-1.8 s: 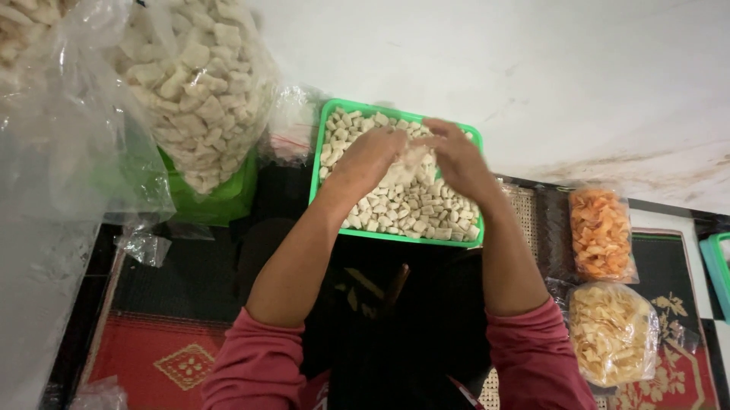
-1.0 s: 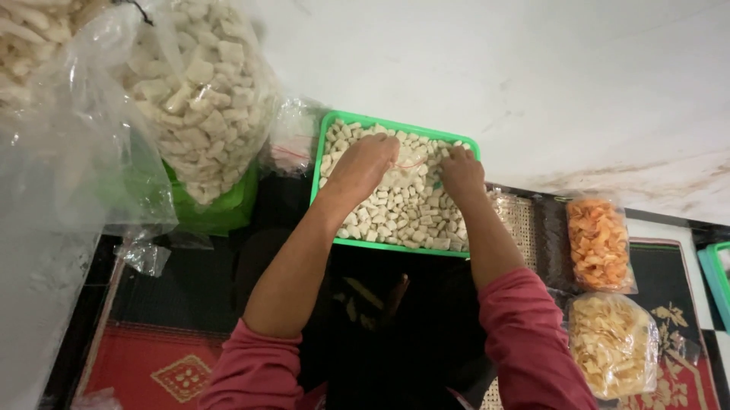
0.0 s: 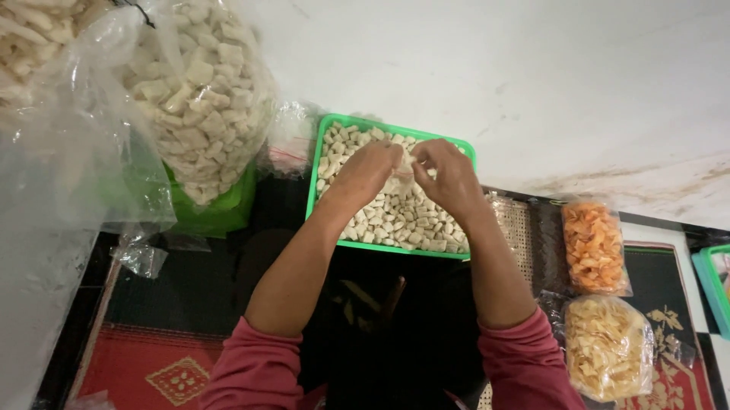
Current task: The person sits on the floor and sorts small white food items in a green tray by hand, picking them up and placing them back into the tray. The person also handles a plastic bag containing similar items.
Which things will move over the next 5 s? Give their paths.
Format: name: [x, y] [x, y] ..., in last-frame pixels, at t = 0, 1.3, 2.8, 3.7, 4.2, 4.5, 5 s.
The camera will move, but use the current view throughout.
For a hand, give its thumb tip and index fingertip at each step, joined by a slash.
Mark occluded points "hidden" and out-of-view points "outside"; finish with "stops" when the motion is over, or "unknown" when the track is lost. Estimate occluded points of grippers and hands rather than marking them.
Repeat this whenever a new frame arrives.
small clear zip bag of white snacks: [403, 177] [405, 173] [403, 181] [403, 193] [409, 199] [410, 202] [421, 209]
left hand: [393, 165]/[395, 173] [393, 161]/[389, 169] [393, 170]/[392, 170] [406, 182]/[407, 170] [408, 176]/[398, 185] [410, 181]/[403, 187] [418, 198]/[419, 193]
right hand: [411, 166]/[414, 158] [435, 180]/[430, 177] [418, 159]/[415, 164] [406, 182]/[410, 174] [419, 188]/[420, 180] [420, 190]/[423, 182] [429, 198]/[433, 195]

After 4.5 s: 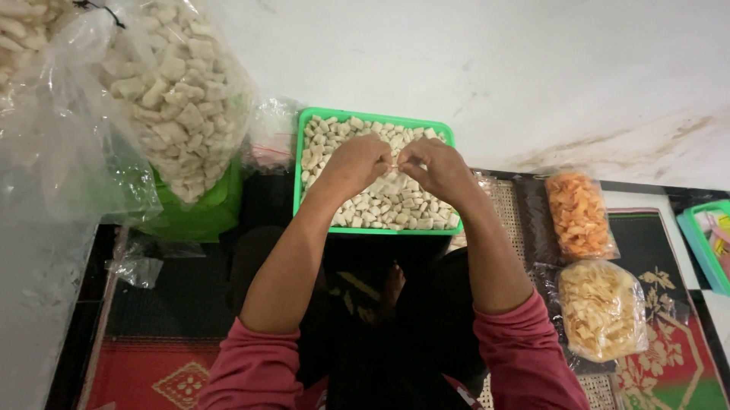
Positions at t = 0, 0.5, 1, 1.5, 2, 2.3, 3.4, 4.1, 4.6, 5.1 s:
small clear zip bag of white snacks: [391, 182] [402, 189] [409, 187] [503, 166] [461, 174] [449, 167] hidden hidden hidden hidden
left hand: [388, 161]/[382, 168] [398, 178]/[399, 173] [416, 171]/[395, 177] [402, 154]/[408, 136] [389, 144]/[394, 129] [371, 149]/[372, 134] [395, 132]/[407, 119] [364, 124]/[378, 120] [363, 120]/[375, 124] [356, 117]/[365, 122]
right hand: [399, 170]/[402, 163] [409, 177]/[412, 174] [411, 184]/[412, 180] [514, 165]/[520, 160] [466, 172]/[465, 172] [448, 174]/[448, 168] [314, 136]/[309, 127] [274, 150]/[277, 145] [274, 148]/[278, 143] [279, 134]/[289, 134]

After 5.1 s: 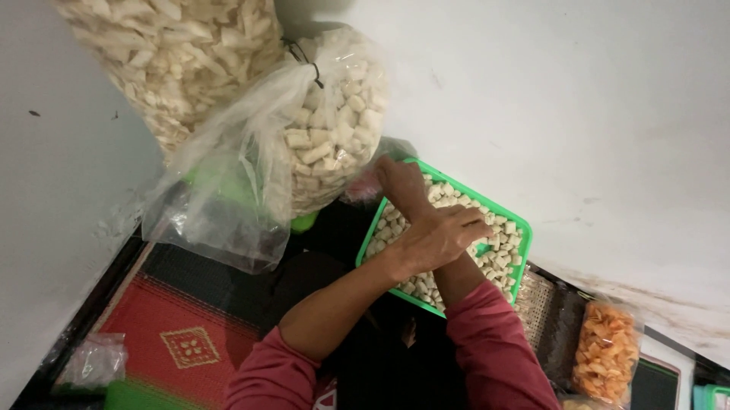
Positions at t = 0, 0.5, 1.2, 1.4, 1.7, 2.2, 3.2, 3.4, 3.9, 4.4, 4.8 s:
small clear zip bag with red seal line: hidden [361, 187] [385, 163] [396, 153] [452, 175] [488, 236] [473, 258] [470, 252] [465, 239] [457, 236] [481, 229]
left hand: [478, 225]/[483, 234] [478, 225]/[484, 235] [471, 225]/[481, 234] [469, 227]/[481, 232] [446, 208]/[456, 152] [470, 247]/[464, 240] [478, 248]/[475, 243] [464, 247]/[461, 245] [456, 245]/[441, 235] [445, 233]/[445, 227] [475, 266]/[478, 215]
right hand: [377, 170]/[385, 173] [362, 203]/[367, 176] [387, 160]/[387, 161] [396, 158]/[400, 158] [453, 191]/[454, 187] [510, 239]/[511, 227] [486, 249]/[485, 242] [487, 249]/[486, 240] [477, 252]/[473, 237] [457, 243]/[457, 236] [491, 241]/[486, 239]

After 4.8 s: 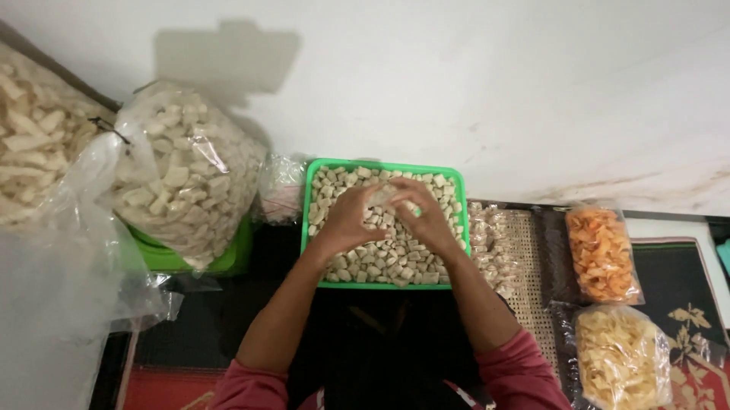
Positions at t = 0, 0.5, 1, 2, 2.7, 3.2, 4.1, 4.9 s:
small clear zip bag with red seal line: [383, 196] [389, 194] [387, 222] [373, 202] [380, 203] stops
left hand: [391, 232]/[380, 184] [374, 204]/[373, 193] [385, 225]/[396, 205] [354, 205]/[354, 206] [359, 206]/[365, 207] [360, 206]/[362, 214] [365, 205]/[366, 214] [370, 207]/[368, 216]
right hand: [396, 203]/[391, 203] [412, 201]/[404, 204] [393, 234]/[387, 233] [440, 184]/[436, 173] [397, 197]/[405, 182] [387, 205]/[384, 196] [389, 215]/[385, 201] [390, 219]/[384, 218]

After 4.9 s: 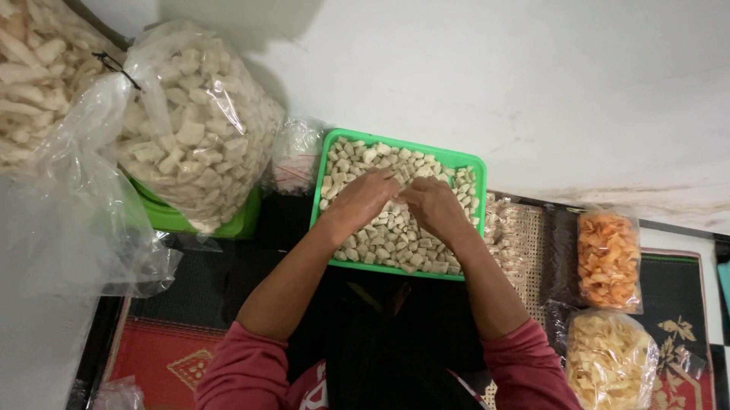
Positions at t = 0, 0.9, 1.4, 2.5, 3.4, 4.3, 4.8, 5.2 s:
small clear zip bag with red seal line: [399, 191] [390, 175] [392, 172] [395, 190] [394, 175] [394, 195] [396, 177] [393, 176]
left hand: [388, 189]/[386, 198] [373, 174]/[371, 178] [376, 173]/[375, 177] [388, 186]/[389, 179] [373, 176]/[372, 177] [378, 191]/[391, 187] [371, 184]/[379, 183] [368, 182]/[371, 181]
right hand: [406, 203]/[400, 202] [401, 215]/[396, 202] [395, 217]/[393, 206] [405, 188]/[400, 187] [429, 203]/[426, 195] [402, 189]/[400, 186] [440, 174]/[423, 164] [404, 217]/[402, 207]

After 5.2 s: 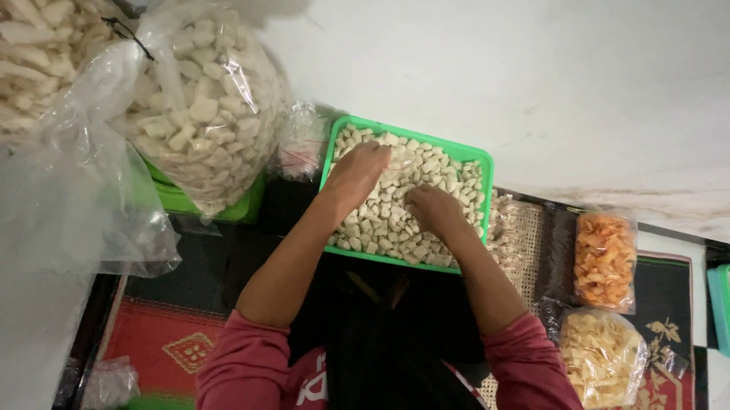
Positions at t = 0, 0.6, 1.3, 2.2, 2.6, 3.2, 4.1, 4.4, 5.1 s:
small clear zip bag with red seal line: [401, 166] [408, 181] [406, 168] [411, 169] [411, 180] [412, 180] [412, 167] [419, 170] [437, 160]
left hand: [376, 171]/[379, 170] [389, 179]/[394, 182] [380, 171]/[388, 170] [389, 171]/[392, 175] [400, 176]/[404, 170] [392, 177]/[398, 174] [394, 166]/[392, 160] [405, 164]/[404, 156] [410, 158]/[410, 146]
right hand: [410, 208]/[407, 198] [415, 178]/[417, 165] [442, 170]/[431, 164] [440, 164]/[435, 151] [421, 171]/[417, 172] [436, 175]/[425, 177] [422, 199]/[420, 190] [415, 201]/[412, 192] [413, 201]/[410, 190]

